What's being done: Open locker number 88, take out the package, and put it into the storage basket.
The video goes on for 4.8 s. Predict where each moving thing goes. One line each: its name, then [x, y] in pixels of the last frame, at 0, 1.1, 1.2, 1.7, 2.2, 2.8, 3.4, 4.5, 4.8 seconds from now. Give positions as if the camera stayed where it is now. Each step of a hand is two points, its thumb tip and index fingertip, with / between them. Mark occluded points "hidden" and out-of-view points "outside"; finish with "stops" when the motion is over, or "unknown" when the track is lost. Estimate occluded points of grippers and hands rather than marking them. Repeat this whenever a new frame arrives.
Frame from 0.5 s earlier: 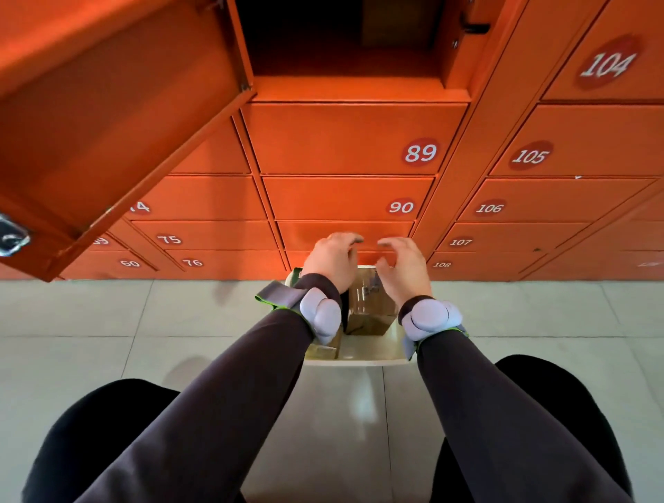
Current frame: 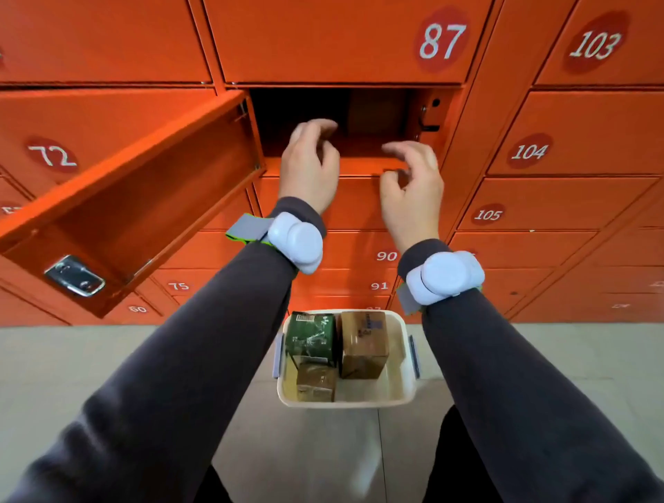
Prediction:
cardboard package labeled 2687: [376, 112] [364, 124] [365, 128] [359, 140] [353, 152] [353, 198] [357, 289] [367, 348] [358, 357]
left hand: [322, 143]/[330, 125] [346, 109]/[333, 94] [351, 115]/[340, 97] [345, 116]/[318, 102] [319, 115]/[312, 131] [322, 156]/[316, 179] [350, 298]/[334, 258] [317, 332]/[323, 308] [318, 334]/[325, 309]
right hand: [393, 176]/[382, 150] [372, 150]/[396, 122] [369, 135]/[390, 119] [384, 90]/[375, 115] [398, 146]/[381, 162] [388, 206]/[375, 190] [361, 250]/[352, 251] [362, 361]/[369, 319] [355, 368]/[363, 327]

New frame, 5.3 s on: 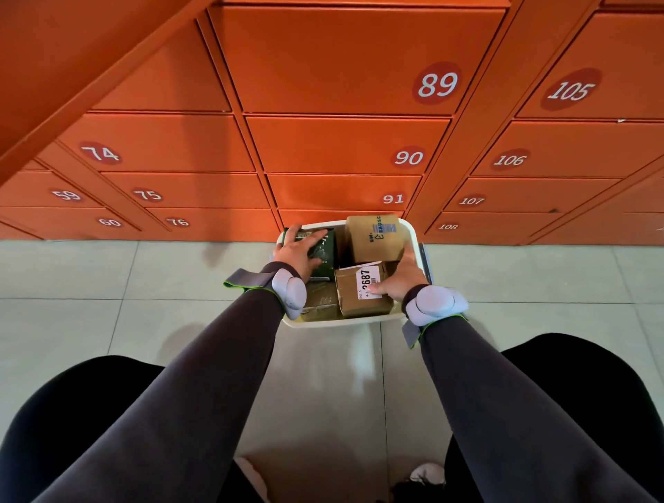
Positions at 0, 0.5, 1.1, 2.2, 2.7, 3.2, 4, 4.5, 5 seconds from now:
orange locker door number 88: [62, 52] [62, 52] [62, 52] hidden outside outside outside outside outside
left hand: [316, 258]/[325, 228] [318, 260]/[323, 230] [173, 105]/[249, 90] unknown
right hand: [368, 290]/[406, 243] [377, 285]/[411, 248] [331, 158]/[329, 145] [243, 41]/outside outside outside outside [428, 176]/[433, 164] [412, 279]/[420, 269]

